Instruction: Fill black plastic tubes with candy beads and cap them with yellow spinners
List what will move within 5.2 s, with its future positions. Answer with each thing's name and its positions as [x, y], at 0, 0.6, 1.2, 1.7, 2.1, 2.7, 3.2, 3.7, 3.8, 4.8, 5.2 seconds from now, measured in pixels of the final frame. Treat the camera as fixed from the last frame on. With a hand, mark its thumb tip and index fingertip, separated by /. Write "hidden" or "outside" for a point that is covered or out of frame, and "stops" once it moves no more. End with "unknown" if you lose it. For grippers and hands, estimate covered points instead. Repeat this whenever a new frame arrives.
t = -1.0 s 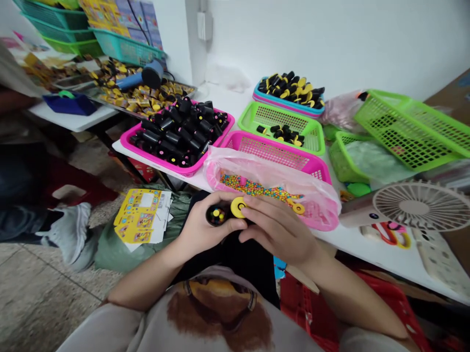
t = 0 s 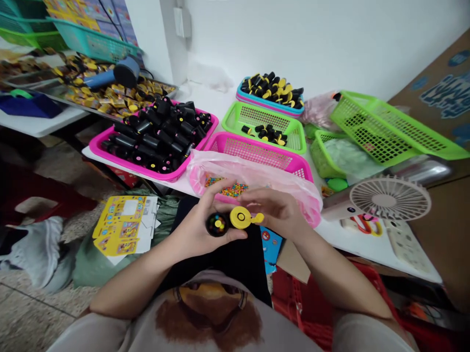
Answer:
black tube with yellow cap: [240, 217] [242, 158] hidden hidden hidden hidden hidden hidden hidden hidden hidden
black tube with yellow dot: [217, 225] [195, 201] [204, 199] [225, 204] [227, 213] [231, 232] [234, 224] [235, 226] [234, 229] [234, 226] [233, 225]
yellow spinner cap: [284, 207] [284, 207] [280, 199] [275, 189] [234, 210] [235, 221] [234, 209] [233, 213] [234, 219] [242, 221] [239, 227]
left hand: [246, 235]/[238, 181] [223, 203]/[216, 178] [213, 205]/[215, 196] [236, 216]/[234, 201] [245, 232]/[241, 207] [229, 209]/[235, 194] [233, 195]/[242, 198] [234, 196]/[238, 197] [238, 202]/[238, 198] [242, 224]/[243, 200] [247, 235]/[248, 221]
right hand: [252, 218]/[243, 199] [239, 154]/[235, 150] [279, 206]/[276, 200] [275, 187]/[282, 194] [241, 201]/[244, 212] [230, 253]/[244, 217] [236, 226]/[235, 210] [234, 238]/[233, 214] [247, 237]/[234, 221] [255, 250]/[249, 230] [238, 234]/[225, 215]

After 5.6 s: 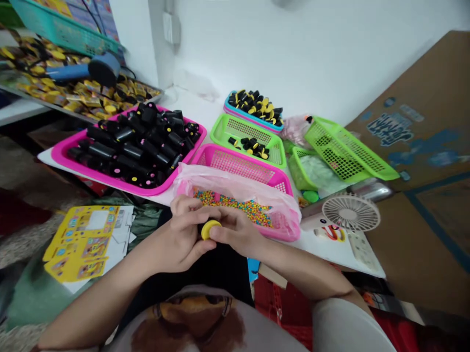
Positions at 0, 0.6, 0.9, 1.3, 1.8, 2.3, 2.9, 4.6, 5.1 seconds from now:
black tube with pink dot: hidden hidden hidden hidden [209, 157] [206, 220] [174, 219] hidden hidden
black tube with pink dot: hidden hidden hidden hidden [199, 165] [190, 236] [158, 230] hidden hidden
left hand: [211, 240]/[218, 215] [159, 153]/[164, 130] [176, 151]/[198, 132] [182, 140]/[194, 140] [212, 170]/[225, 134] [210, 231]/[206, 188] [185, 223]/[187, 212] unknown

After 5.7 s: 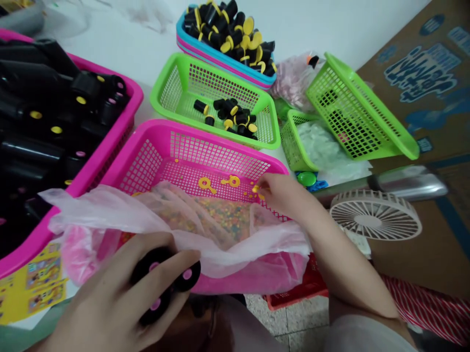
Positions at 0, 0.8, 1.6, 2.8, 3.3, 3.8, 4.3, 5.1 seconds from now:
black tube with pink dot: [186, 274] [190, 267] [192, 264] [160, 244] [133, 203] [26, 348] outside outside
black tube with pink dot: [154, 286] [159, 277] [163, 273] [133, 272] [101, 222] outside outside outside
plastic bag of candy beads: [198, 230] [198, 230] [198, 230] [208, 230] [206, 226] [195, 252] stops
yellow spinner cap: [257, 192] hidden [233, 166] [274, 214] [238, 198] [266, 240] hidden hidden
yellow spinner cap: [234, 181] [233, 183] [233, 179] [273, 206] [238, 188] [265, 224] hidden hidden
left hand: [172, 270]/[192, 257] [178, 265]/[196, 251] [179, 263]/[196, 252] [177, 250]/[172, 226] [162, 223]/[151, 179] [78, 335]/[42, 325] outside outside
right hand: [262, 190]/[257, 190] [235, 183]/[229, 183] [228, 169]/[227, 172] [259, 209]/[264, 195] [228, 199]/[227, 185] [262, 230]/[247, 212] [54, 177]/[62, 179] outside

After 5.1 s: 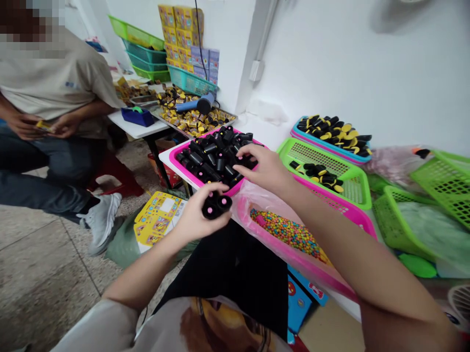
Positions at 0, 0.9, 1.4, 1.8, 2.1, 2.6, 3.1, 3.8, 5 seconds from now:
black tube with pink dot: [223, 202] [219, 189] [221, 204] [236, 211] [235, 212] [233, 207] [241, 205] [266, 206] [275, 203]
black tube with pink dot: [210, 209] [208, 196] [208, 208] [223, 214] [222, 214] [220, 209] [227, 211] [254, 207] [264, 206]
small pink scoop: [262, 219] [262, 219] [262, 219] [264, 218] [265, 218] [274, 216] [276, 212] [280, 205] hidden
left hand: [227, 211]/[227, 189] [231, 195]/[230, 190] [231, 204]/[229, 197] [242, 218]/[248, 210] [241, 217]/[246, 217] [239, 213]/[244, 211] [246, 218]/[249, 199] [271, 217]/[273, 183] [279, 211]/[282, 204]
right hand: [236, 168]/[235, 160] [259, 197]/[251, 195] [271, 215]/[258, 211] unknown

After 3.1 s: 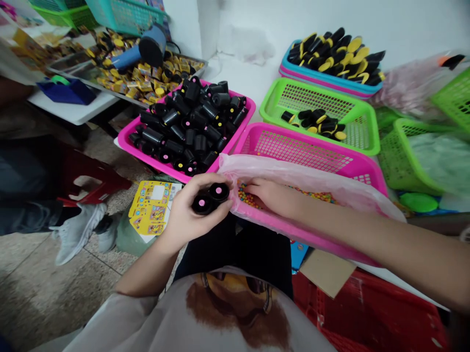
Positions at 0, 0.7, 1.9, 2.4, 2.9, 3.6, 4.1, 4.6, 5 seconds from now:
black tube with pink dot: [219, 192] [253, 184] [263, 177] [251, 168] [251, 169] [254, 169] [256, 169] [261, 179] [274, 197]
black tube with pink dot: [202, 203] [238, 188] [251, 183] [241, 177] [242, 176] [247, 172] [244, 175] [249, 185] [257, 205]
small pink scoop: [268, 184] [273, 179] hidden hidden [269, 183] [249, 175] hidden hidden hidden
left hand: [230, 204]/[226, 182] [261, 195]/[257, 151] [270, 187]/[273, 177] [254, 184]/[264, 159] [254, 180]/[262, 158] [255, 178]/[265, 151] [261, 180]/[268, 154] [263, 186]/[273, 179] [276, 208]/[291, 182]

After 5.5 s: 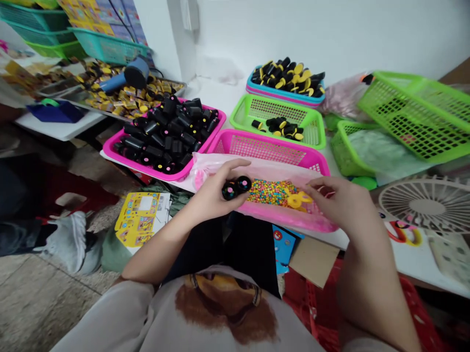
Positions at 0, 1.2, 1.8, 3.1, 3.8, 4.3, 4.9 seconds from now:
black tube with pink dot: [244, 184] [254, 198] [242, 199] [232, 203] [283, 110] hidden hidden
black tube with pink dot: [230, 190] [241, 201] [229, 199] [218, 202] [203, 209] [223, 194] [227, 194]
yellow spinner cap: [295, 200] [256, 195] [245, 194] [234, 196] [290, 116] hidden hidden
yellow spinner cap: hidden hidden hidden hidden [294, 209] [298, 203] [302, 198]
left hand: [247, 196]/[251, 166] [249, 203]/[267, 182] [249, 204]/[241, 173] [243, 226]/[225, 179] [224, 216]/[218, 193] [236, 201]/[230, 184] [243, 202]/[233, 187]
right hand: [301, 187]/[305, 191] [261, 179]/[269, 184] [237, 215]/[239, 183] [240, 207]/[229, 200] [277, 125]/[278, 98] unknown

